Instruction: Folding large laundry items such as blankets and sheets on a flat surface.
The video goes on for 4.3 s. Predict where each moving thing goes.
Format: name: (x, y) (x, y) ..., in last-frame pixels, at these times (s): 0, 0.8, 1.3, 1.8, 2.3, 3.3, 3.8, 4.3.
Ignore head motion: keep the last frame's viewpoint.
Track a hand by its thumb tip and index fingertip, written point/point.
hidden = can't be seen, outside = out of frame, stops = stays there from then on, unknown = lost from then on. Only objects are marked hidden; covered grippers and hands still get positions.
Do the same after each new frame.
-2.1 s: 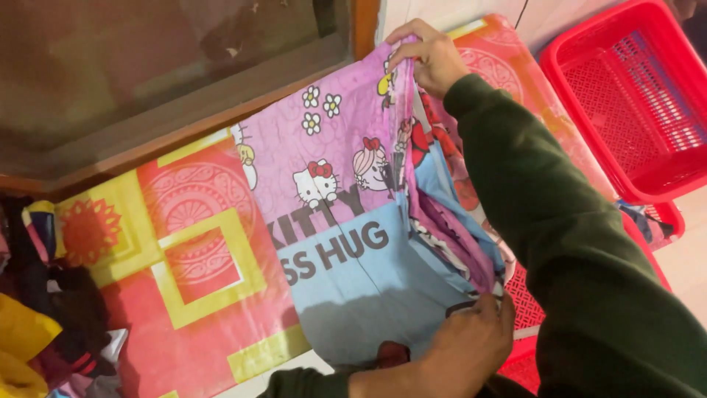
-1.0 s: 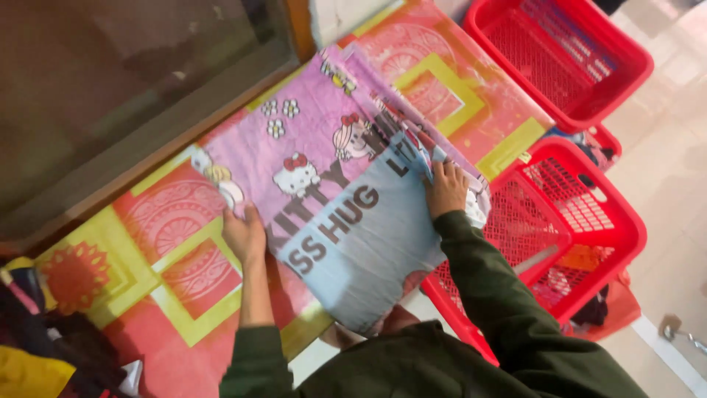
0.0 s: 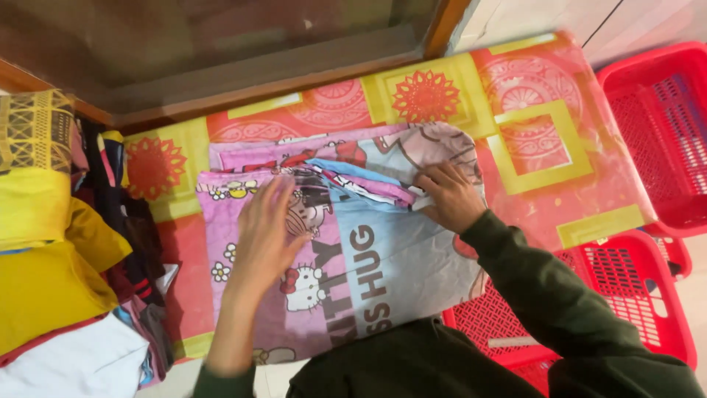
pink and blue Hello Kitty sheet: (337, 243) (347, 242) (354, 232) (347, 220) (347, 226) (344, 223) stops
left hand: (309, 233)/(294, 182) (236, 215)/(243, 198) (259, 169)/(261, 144) (252, 164)/(247, 175) (258, 156)/(252, 162) (226, 146)/(226, 146) (216, 142)/(211, 142) (267, 153)/(268, 148)
right hand: (414, 198)/(415, 182) (461, 152)/(458, 153) (426, 152)/(426, 127) (428, 131)/(442, 135) (409, 126)/(419, 121) (449, 128)/(450, 128) (440, 119)/(442, 115) (409, 138)/(411, 127)

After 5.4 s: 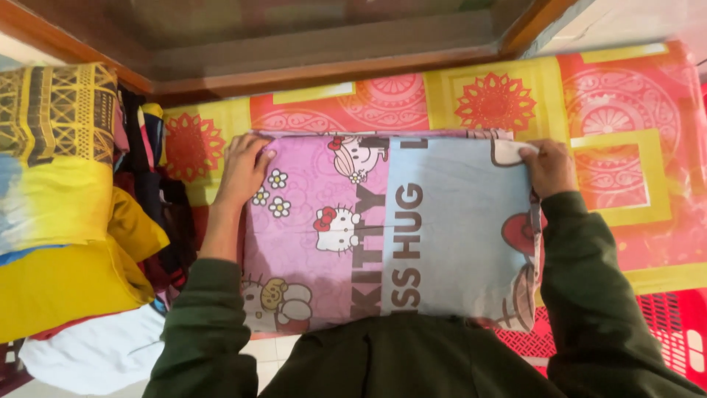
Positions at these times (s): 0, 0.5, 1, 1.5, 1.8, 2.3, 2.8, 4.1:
pink and blue Hello Kitty sheet: (389, 229) (384, 223) (383, 216) (381, 219) (385, 221) (386, 201) (400, 190) (397, 214)
left hand: (274, 153)/(271, 144) (263, 136)/(258, 140) (320, 134)/(324, 116) (280, 132)/(272, 137) (275, 130)/(270, 121) (253, 121)/(241, 123) (196, 250)/(213, 242) (388, 312)/(386, 296)
right hand: (521, 150)/(527, 144) (514, 122)/(520, 129) (456, 136)/(459, 121) (462, 126)/(475, 129) (477, 124)/(487, 126) (507, 123)/(525, 117) (614, 227)/(610, 216) (539, 284)/(559, 280)

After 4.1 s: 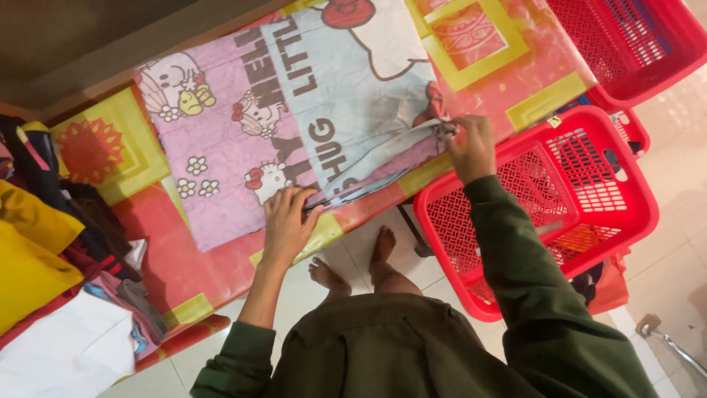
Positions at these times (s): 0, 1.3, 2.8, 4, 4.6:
left hand: (323, 207)/(315, 193) (339, 194)/(343, 191) (325, 210)/(323, 194) (248, 232)/(247, 226) (222, 242)/(226, 245)
right hand: (446, 136)/(456, 121) (450, 141)/(459, 134) (380, 194)/(371, 171) (403, 171)/(398, 160) (422, 159)/(429, 168)

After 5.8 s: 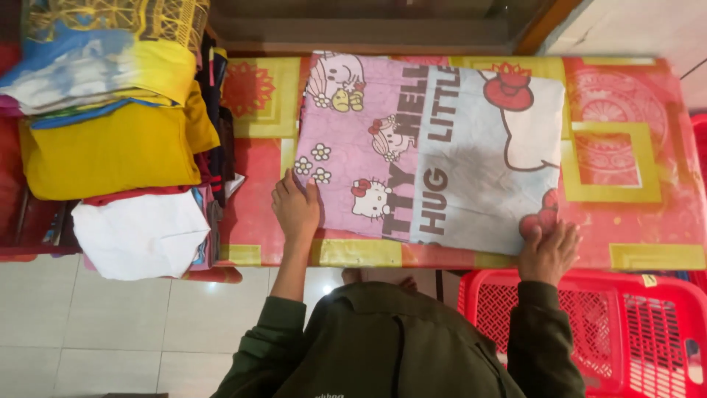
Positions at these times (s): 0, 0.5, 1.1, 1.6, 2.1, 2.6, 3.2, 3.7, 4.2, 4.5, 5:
pink and blue Hello Kitty sheet: (429, 153) (429, 158) (427, 162) (446, 174) (447, 166) (445, 176) (450, 189) (437, 186) (409, 204) (404, 206) (403, 216)
left hand: (310, 180)/(288, 170) (322, 139)/(316, 139) (328, 184)/(331, 197) (335, 212)/(340, 214) (347, 219)/(352, 205) (341, 196)/(340, 185) (301, 172)/(292, 166) (315, 214)/(307, 208) (328, 221)/(315, 211) (351, 178)/(340, 174) (308, 178)/(305, 162)
right hand: (534, 228)/(561, 219) (512, 224)/(538, 211) (473, 214)/(487, 183) (428, 277)/(440, 260) (373, 241)/(376, 224) (374, 242)/(375, 238) (429, 298)/(455, 300) (446, 297)/(442, 301) (500, 247)/(520, 244) (485, 212)/(494, 224) (526, 221)/(552, 212)

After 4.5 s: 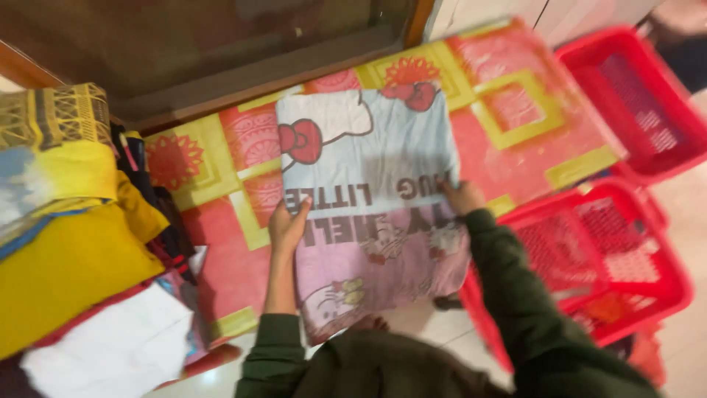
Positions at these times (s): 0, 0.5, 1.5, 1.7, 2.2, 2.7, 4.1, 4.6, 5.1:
pink and blue Hello Kitty sheet: (370, 205) (374, 211) (366, 214) (358, 200) (359, 195) (364, 202) (364, 191) (366, 197) (366, 199)
left hand: (312, 199)/(299, 200) (272, 213)/(263, 199) (252, 180)/(238, 173) (279, 180)/(253, 172) (306, 229)/(285, 204) (299, 241)/(300, 228) (331, 239)/(336, 245) (322, 261)/(325, 264) (305, 267)/(310, 256)
right hand: (440, 180)/(452, 187) (476, 171)/(493, 155) (454, 124)/(465, 108) (419, 143)/(439, 125) (429, 189)/(451, 180) (439, 194)/(455, 184) (393, 232)/(399, 226) (451, 228)/(454, 239) (454, 240)/(454, 240)

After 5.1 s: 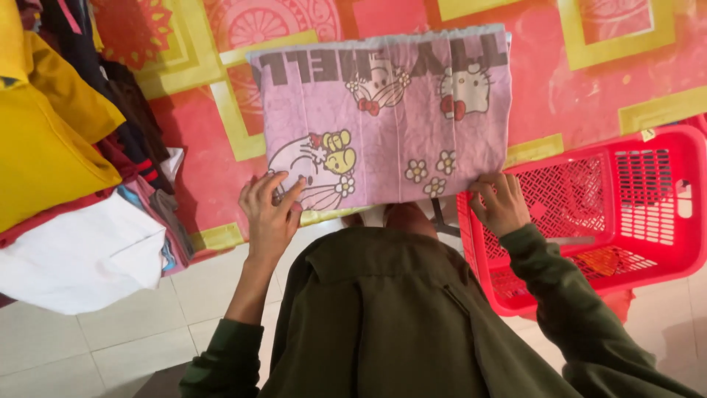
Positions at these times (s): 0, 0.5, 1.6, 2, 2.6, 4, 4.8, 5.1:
pink and blue Hello Kitty sheet: (383, 119) (386, 117) (383, 122) (378, 125) (378, 123) (341, 74) (346, 96) (343, 106)
left hand: (299, 195)/(306, 184) (298, 199)/(299, 201) (301, 187)/(279, 170) (279, 98)/(267, 106) (264, 62)/(256, 58) (292, 197)/(277, 193) (240, 170)/(240, 174) (236, 145)/(240, 157)
right hand: (478, 185)/(478, 186) (479, 186)/(478, 196) (473, 167)/(492, 144) (480, 88)/(495, 89) (494, 57)/(489, 72) (484, 63)/(489, 46) (484, 115)/(490, 119) (466, 74)/(473, 80)

